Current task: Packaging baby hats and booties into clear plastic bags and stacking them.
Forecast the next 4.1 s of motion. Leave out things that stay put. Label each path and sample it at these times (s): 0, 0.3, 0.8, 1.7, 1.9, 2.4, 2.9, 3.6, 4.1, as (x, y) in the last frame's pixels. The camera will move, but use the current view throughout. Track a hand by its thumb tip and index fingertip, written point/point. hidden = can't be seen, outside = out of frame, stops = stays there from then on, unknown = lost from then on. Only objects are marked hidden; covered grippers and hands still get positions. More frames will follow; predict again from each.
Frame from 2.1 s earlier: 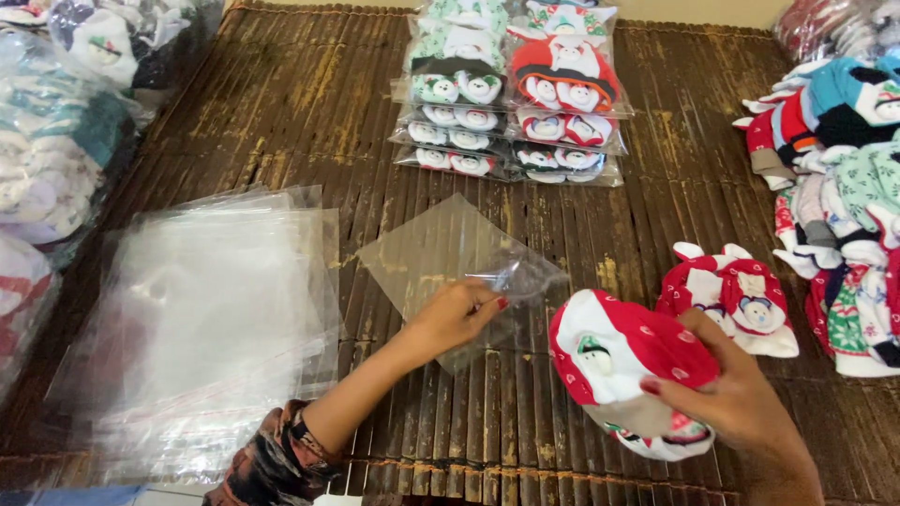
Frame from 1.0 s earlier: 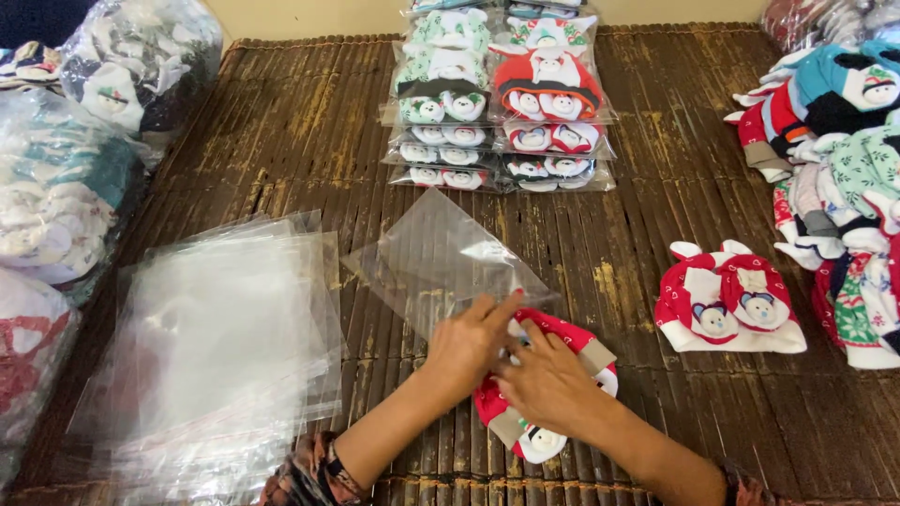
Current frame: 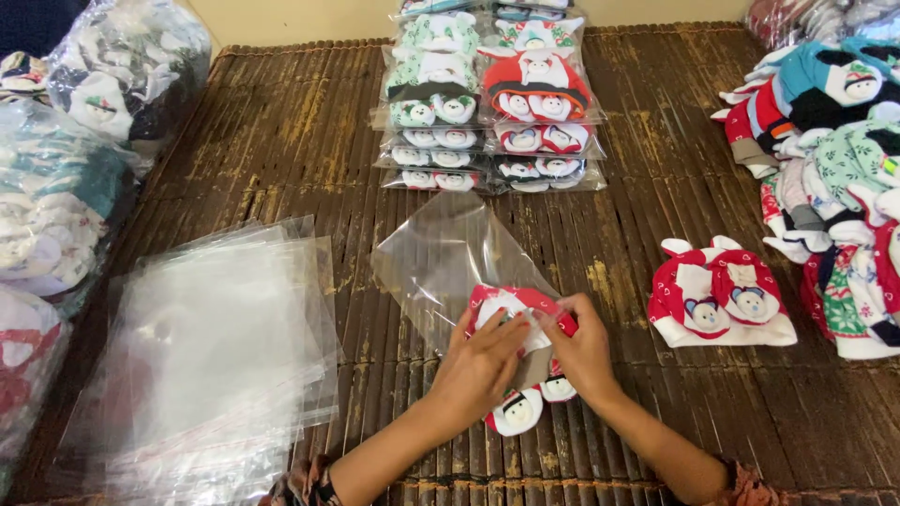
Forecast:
red tan-brimmed baby hat with booties: (523, 342) (517, 338) (492, 324) (486, 312) (509, 350) (501, 308) (506, 316) (482, 283) (477, 285)
clear plastic bag: (461, 274) (457, 277) (452, 277) (469, 269) (505, 302) (497, 290) (499, 300) (489, 297) (491, 311)
left hand: (512, 360)/(527, 331) (539, 411)/(530, 328) (513, 411)/(528, 356) (478, 372)/(485, 352) (499, 443)/(497, 376) (481, 405)/(489, 382) (519, 393)/(528, 352) (523, 391)/(536, 357) (422, 364)/(431, 364)
right hand: (541, 321)/(552, 313) (571, 356)/(563, 274) (563, 335)/(531, 271) (547, 342)/(536, 304) (576, 385)/(567, 350) (573, 392)/(554, 351) (567, 465)/(532, 424) (474, 338)/(476, 299) (608, 379)/(596, 378)

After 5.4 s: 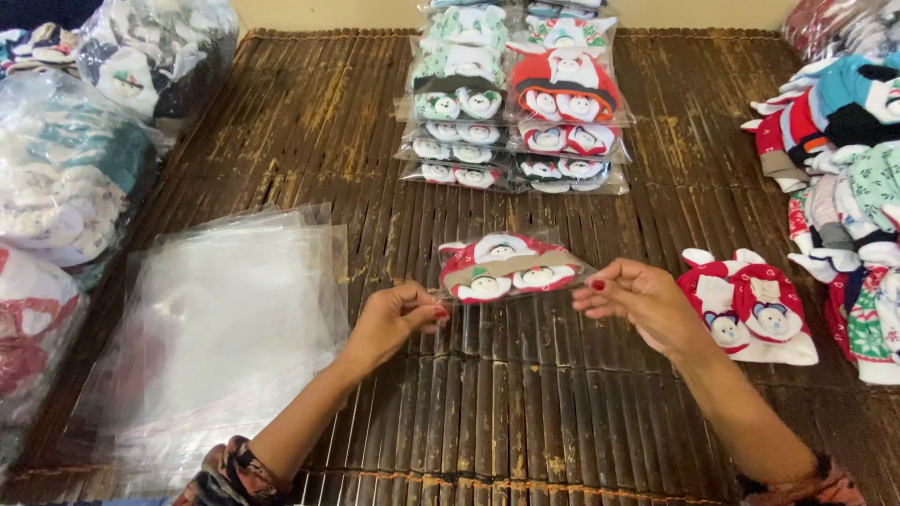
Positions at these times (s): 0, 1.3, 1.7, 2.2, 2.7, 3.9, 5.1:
red tan-brimmed baby hat with booties: (506, 263) (503, 290) (521, 268) (552, 256) (647, 224) (676, 179) (676, 179)
clear plastic bag: (509, 267) (506, 289) (521, 268) (550, 256) (644, 224) (679, 180) (679, 180)
red white-brimmed baby hat: (742, 306) (742, 306) (742, 306) (742, 306) (742, 306) (742, 306) (709, 288)
red bootie with blue bear face: (721, 316) (721, 316) (721, 316) (721, 316) (721, 316) (721, 316) (670, 295)
red bootie with blue bear face: (769, 305) (769, 305) (769, 305) (769, 305) (769, 305) (769, 305) (729, 287)
left hand: (437, 309)/(439, 306) (462, 301)/(451, 289) (483, 293)/(467, 274) (501, 278)/(503, 252) (500, 284)/(507, 255) (505, 274)/(513, 256) (631, 319)/(621, 284)
right hand: (594, 280)/(590, 282) (564, 333)/(565, 289) (570, 305)/(580, 265) (604, 296)/(603, 256) (710, 232)/(699, 206) (722, 362)/(716, 302) (702, 327)/(698, 284)

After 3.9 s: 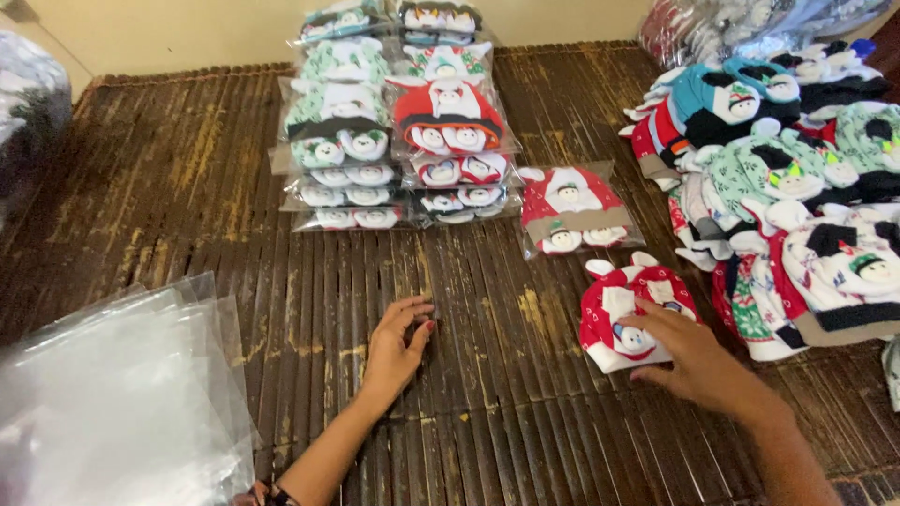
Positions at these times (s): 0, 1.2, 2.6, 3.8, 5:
red white-brimmed baby hat: (637, 309) (617, 310) (432, 340) (438, 331) (444, 337)
red bootie with blue bear face: (624, 323) (585, 322) (395, 367) (473, 344) (443, 396)
red bootie with blue bear face: (667, 302) (634, 307) (441, 343) (525, 321) (525, 321)
left hand: (426, 330)/(432, 309) (553, 356)/(540, 318) (391, 361)/(385, 325) (428, 386)/(425, 356) (418, 377)/(414, 370)
right hand: (640, 382)/(625, 325) (618, 347)/(608, 306) (456, 370)/(442, 350) (488, 356)/(476, 335) (438, 412)/(433, 384)

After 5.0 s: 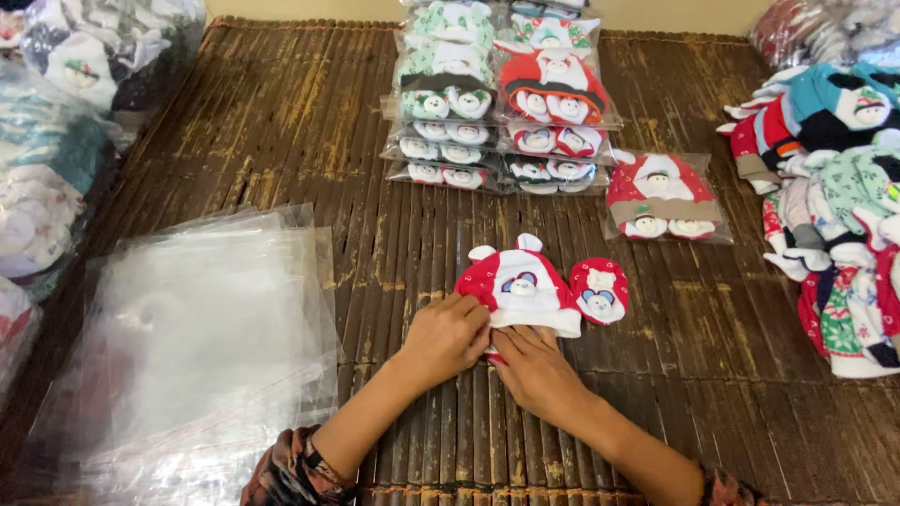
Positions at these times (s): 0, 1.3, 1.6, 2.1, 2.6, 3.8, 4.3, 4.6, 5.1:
red bootie with blue bear face: (599, 290) (599, 290) (599, 290) (599, 290) (596, 284) (550, 331) (554, 341) stops
left hand: (482, 325)/(479, 318) (472, 331)/(475, 323) (472, 338)/(478, 324) (473, 348)/(478, 331) (504, 327)/(512, 317) (523, 322)/(531, 312) (498, 331)/(509, 317) (491, 339)/(504, 327) (490, 349)/(504, 320)
right hand: (495, 362)/(492, 336) (504, 379)/(506, 375) (524, 362)/(513, 354) (514, 346)/(504, 327) (594, 327)/(579, 289) (554, 368)/(539, 331) (570, 369)/(563, 346) (544, 351)/(540, 342) (549, 370)/(542, 347)

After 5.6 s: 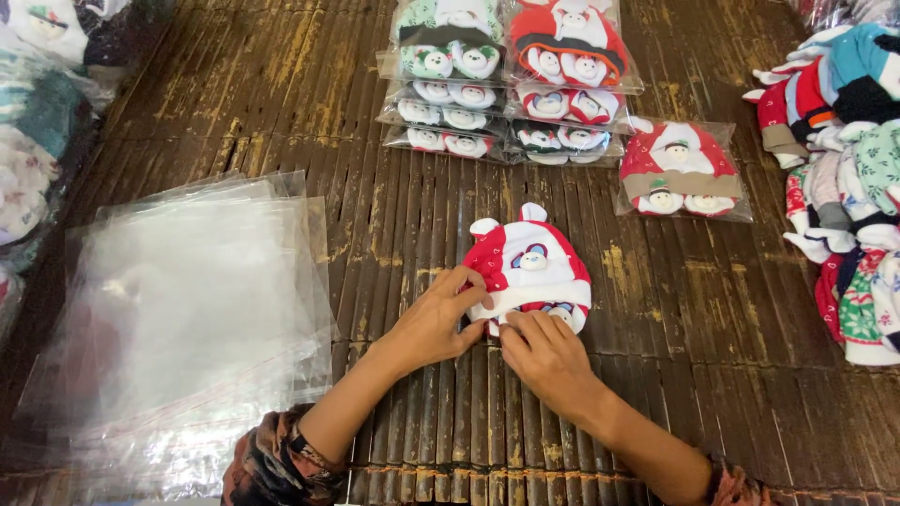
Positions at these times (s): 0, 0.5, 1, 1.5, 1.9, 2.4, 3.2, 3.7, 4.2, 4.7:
red white-brimmed baby hat: (527, 266) (526, 266) (523, 262) (521, 266) (519, 271) (519, 271) (519, 271) (507, 273) (619, 335) (518, 344)
red bootie with blue bear face: (501, 326) (502, 330) (505, 336) (505, 336) (505, 336) (505, 336) (505, 336) (497, 341) (618, 414) (533, 418)
red bootie with blue bear face: (558, 318) (558, 318) (558, 318) (558, 318) (558, 318) (558, 318) (558, 318) (549, 329) (671, 396) (577, 394)
clear plastic bag: hidden hidden hidden hidden (202, 300) (262, 267) (441, 242) (431, 238) (445, 250) (441, 259)
left hand: (478, 325)/(485, 309) (473, 325)/(484, 313) (494, 329)/(502, 314) (486, 333)/(497, 319) (267, 319)/(254, 292) (274, 281)/(271, 282) (457, 295)/(455, 287) (452, 281)/(455, 279) (473, 308)/(477, 318) (484, 331)/(477, 301)
right hand: (507, 339)/(506, 329) (505, 361)/(497, 349) (578, 306)/(566, 292) (580, 300)/(571, 295) (619, 316)/(609, 301) (584, 320)/(573, 306) (544, 274)/(530, 285) (510, 286)/(533, 280) (644, 338)/(639, 297) (546, 352)/(548, 322)

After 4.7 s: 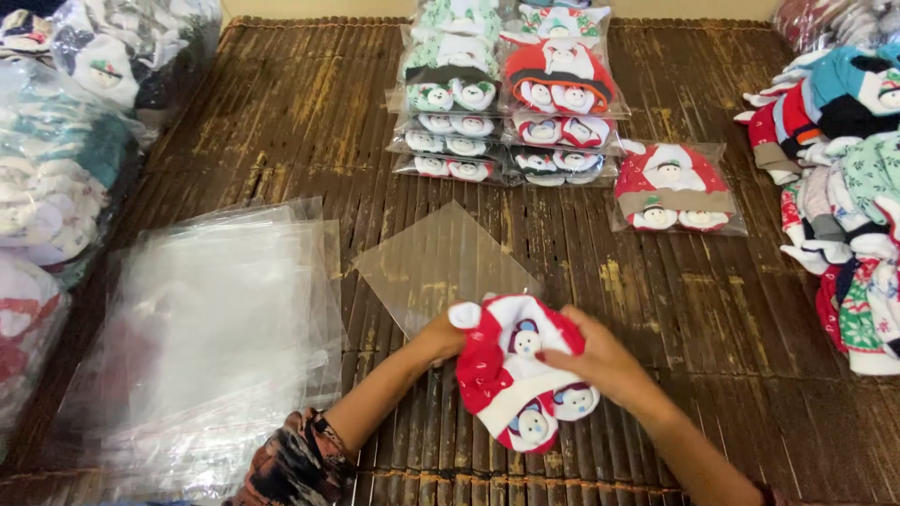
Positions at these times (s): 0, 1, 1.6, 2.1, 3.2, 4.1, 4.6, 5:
red white-brimmed baby hat: (517, 354) (536, 344) (513, 345) (502, 316) (479, 288) (499, 317) (499, 305) (501, 300)
red bootie with blue bear face: (530, 424) (524, 426) (522, 417) (501, 386) (472, 350) (480, 380) (482, 367) (478, 360)
red bootie with blue bear face: (574, 401) hidden (563, 387) (534, 357) (509, 333) (524, 370) (523, 355) (522, 353)
clear plastic bag: (443, 274) (443, 260) (439, 265) (459, 269) (451, 256) (492, 282) (495, 270) (500, 261)
left hand: (485, 343)/(479, 315) (516, 334)/(533, 305) (508, 333)/(510, 294) (504, 341)/(521, 306) (461, 362)/(448, 308) (447, 377)/(447, 345) (455, 350)/(448, 345) (437, 363)/(446, 347)
right hand: (543, 361)/(545, 333) (480, 376)/(493, 365) (565, 346)/(573, 332) (552, 318)/(557, 310) (543, 335)/(537, 283) (559, 373)/(550, 326) (561, 344)/(554, 330) (565, 354)/(551, 330)

